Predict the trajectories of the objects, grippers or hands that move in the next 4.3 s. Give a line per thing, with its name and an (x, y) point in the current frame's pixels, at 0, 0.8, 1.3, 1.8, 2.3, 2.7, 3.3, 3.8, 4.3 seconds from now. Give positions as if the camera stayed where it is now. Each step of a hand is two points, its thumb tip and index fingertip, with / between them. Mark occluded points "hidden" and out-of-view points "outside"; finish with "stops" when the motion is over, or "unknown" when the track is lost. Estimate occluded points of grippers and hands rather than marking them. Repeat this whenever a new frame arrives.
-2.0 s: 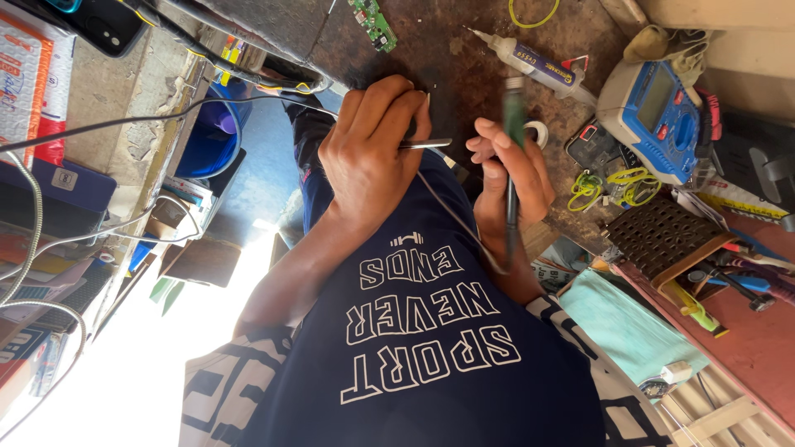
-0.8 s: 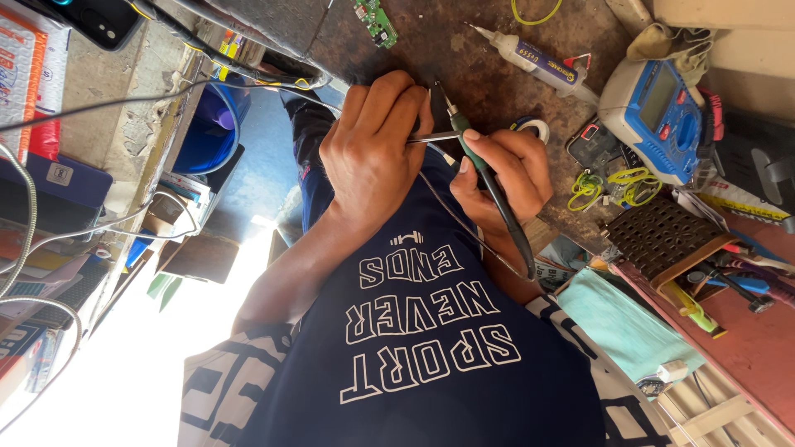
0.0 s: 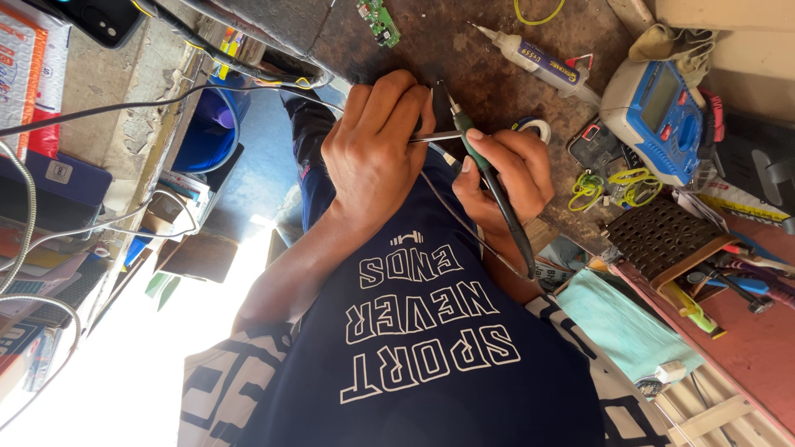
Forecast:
green-handled soldering iron: (475, 149) (478, 148) (478, 148) (480, 145) (480, 146) (484, 150) (492, 152) (491, 151) (487, 147)
metal tweezers: (429, 138) (430, 138) (428, 137) (427, 137) (433, 133) (439, 133) (448, 136) stops
left hand: (428, 95)/(420, 93) (430, 96)/(423, 94) (429, 93)/(423, 91) (430, 92)/(423, 88) (436, 89)/(430, 84) (442, 95)/(438, 92) (456, 96)/(455, 93) stops
right hand: (467, 154)/(477, 131) (470, 152)/(481, 130) (473, 152)/(481, 131) (474, 150)/(486, 129) (477, 152)/(486, 129) (476, 155)/(489, 130) (483, 155)/(501, 132) (483, 153)/(501, 131) (478, 150)/(498, 128)

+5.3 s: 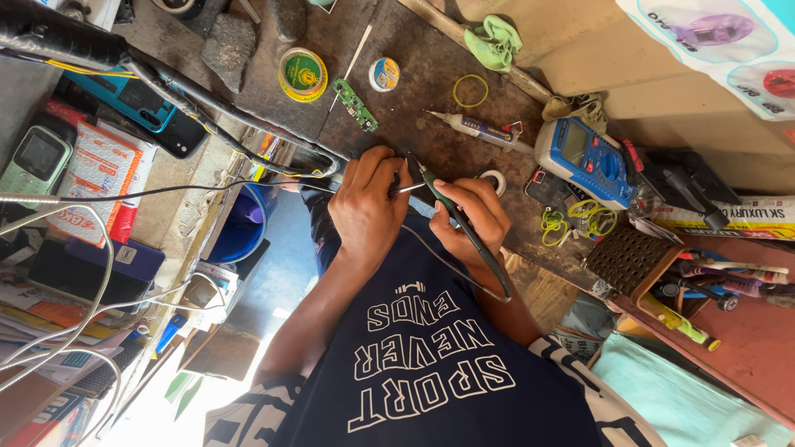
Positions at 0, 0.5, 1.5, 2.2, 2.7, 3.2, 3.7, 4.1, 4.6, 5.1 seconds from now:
green-handled soldering iron: (445, 200) (445, 202) (448, 203) (446, 204) (450, 202) (445, 200) (448, 199) (443, 153) (453, 125) (468, 140)
metal tweezers: (406, 189) (406, 190) (405, 190) (407, 184) (393, 184) (340, 199) (344, 204) hidden hidden hidden
small black round spool: (394, 183) (395, 184) (393, 186) (395, 183) (383, 178) (340, 191) (345, 195) (330, 199) (295, 222) (306, 229)
left hand: (405, 163)/(399, 165) (405, 166)/(399, 169) (404, 165)/(398, 168) (404, 168)/(397, 169) (397, 164)/(387, 167) (365, 174)/(355, 170) (367, 176)/(359, 172) (355, 180)/(348, 176) (319, 203)/(313, 198) (333, 211)/(327, 207)
right hand: (438, 200)/(443, 180) (437, 204)/(442, 183) (438, 203)/(444, 183) (438, 204)/(441, 183) (443, 204)/(444, 183) (440, 203)/(440, 181) (445, 204)/(446, 182) (426, 168)/(426, 158) (432, 144)/(437, 136) (442, 156)/(453, 146)

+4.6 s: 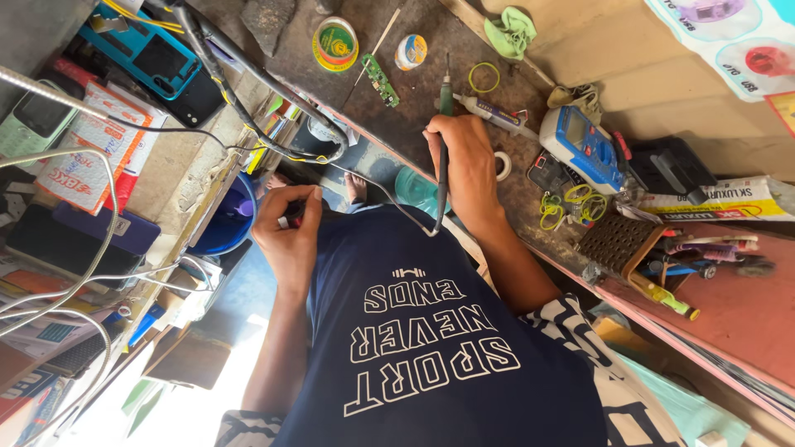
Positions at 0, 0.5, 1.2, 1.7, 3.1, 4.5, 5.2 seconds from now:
green-handled soldering iron: (446, 114) (460, 130) (485, 131) (467, 140) (494, 188) (463, 198) (463, 200)
metal tweezers: hidden hidden hidden hidden (368, 211) (429, 190) (428, 191)
small black round spool: (293, 210) (304, 216) (310, 211) (310, 212) hidden hidden hidden
left hand: (316, 191)/(310, 187) (330, 199)/(324, 195) (336, 200)/(332, 196) (337, 200)/(333, 196) (392, 184)/(387, 179) (431, 160)/(426, 160) (430, 156)/(425, 157)
right hand: (425, 134)/(431, 125) (435, 146)/(445, 135) (450, 142)/(472, 133) (441, 152)/(453, 145) (482, 198)/(492, 169) (456, 202)/(466, 189) (455, 216)/(460, 197)

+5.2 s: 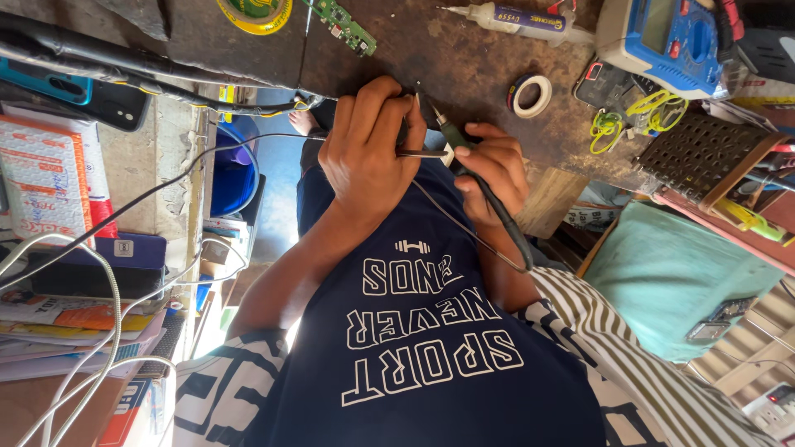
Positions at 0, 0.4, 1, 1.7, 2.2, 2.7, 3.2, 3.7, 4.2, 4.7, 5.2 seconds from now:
green-handled soldering iron: (466, 156) (463, 150) (459, 140) (464, 142) (457, 137) (456, 139) (475, 145) (468, 142) stops
metal tweezers: (416, 154) (416, 153) (417, 142) (423, 134) (421, 128) stops
right hand: (456, 181)/(462, 150) (460, 158)/(468, 145) (453, 148)/(463, 136) (452, 146)/(469, 136) (446, 143)/(461, 134) (447, 145)/(461, 135) (471, 145)/(480, 136) (464, 146)/(473, 138) (458, 148)/(467, 142) (457, 149)/(465, 143) (463, 150)/(472, 142)

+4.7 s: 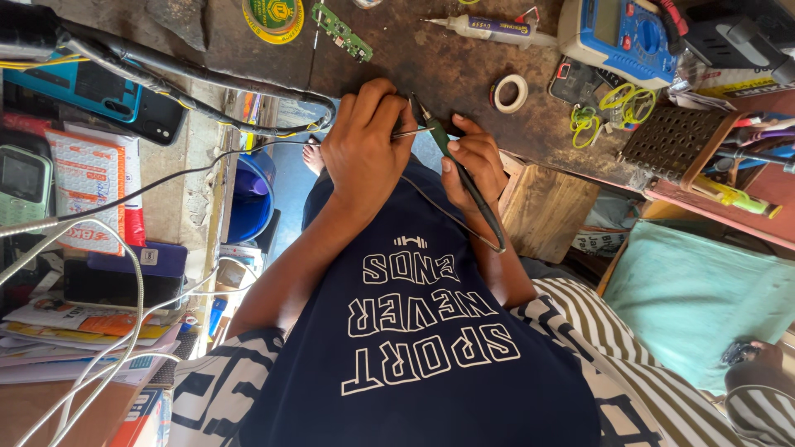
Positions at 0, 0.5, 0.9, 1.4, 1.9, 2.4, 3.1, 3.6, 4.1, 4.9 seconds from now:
green-handled soldering iron: (448, 151) (452, 151) (449, 150) (451, 151) (457, 150) (506, 123) (536, 155) (547, 143) (551, 144) (556, 149)
metal tweezers: (407, 133) (406, 135) (407, 133) (409, 133) (407, 135) (386, 204) (385, 261) (385, 262) (386, 262) (391, 269)
small black round spool: hidden hidden hidden hidden hidden (387, 179) (393, 231) (397, 229) (399, 230) (404, 236)
left hand: (408, 108)/(400, 110) (406, 113)/(399, 113) (408, 109)/(400, 111) (410, 109)/(402, 110) (406, 111)/(398, 113) (416, 154)/(414, 146) (434, 195)/(430, 190) (443, 200)/(441, 191) (446, 202)/(444, 194) (452, 210)/(449, 201)
right hand: (443, 155)/(451, 149) (449, 155)/(456, 148) (445, 154)/(452, 147) (446, 155)/(453, 148) (452, 155)/(458, 140) (444, 157)/(476, 141) (455, 194)/(499, 187) (463, 195)/(515, 182) (467, 197)/(516, 181) (475, 205)/(521, 187)

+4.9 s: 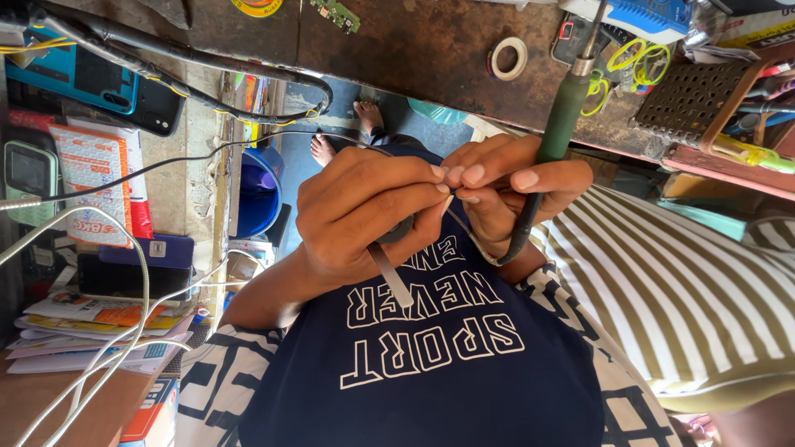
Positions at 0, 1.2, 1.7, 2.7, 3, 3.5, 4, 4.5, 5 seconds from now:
green-handled soldering iron: (559, 127) (580, 149) (582, 153) (574, 157) (572, 157) (547, 125) (543, 107) (545, 109) (553, 100)
metal tweezers: (384, 264) (383, 277) (384, 281) (381, 283) (378, 283) (391, 230) (403, 109) (414, 98) (372, 151)
small black round spool: (396, 230) (399, 241) (400, 247) (399, 246) (396, 246) (393, 199) (395, 92) (407, 67) (385, 61)
left hand: (447, 199)/(442, 190) (453, 212)/(444, 203) (456, 215)/(447, 207) (456, 214)/(446, 204) (453, 215)/(444, 207) (432, 172)/(430, 161) (429, 75)/(412, 69) (435, 86)/(415, 33) (408, 127)/(372, 79)
right hand: (473, 192)/(522, 171) (469, 201)/(528, 191) (469, 200)/(531, 194) (473, 206)/(525, 195) (472, 207)/(524, 195) (459, 154)/(509, 148) (478, 120)/(519, 117) stops

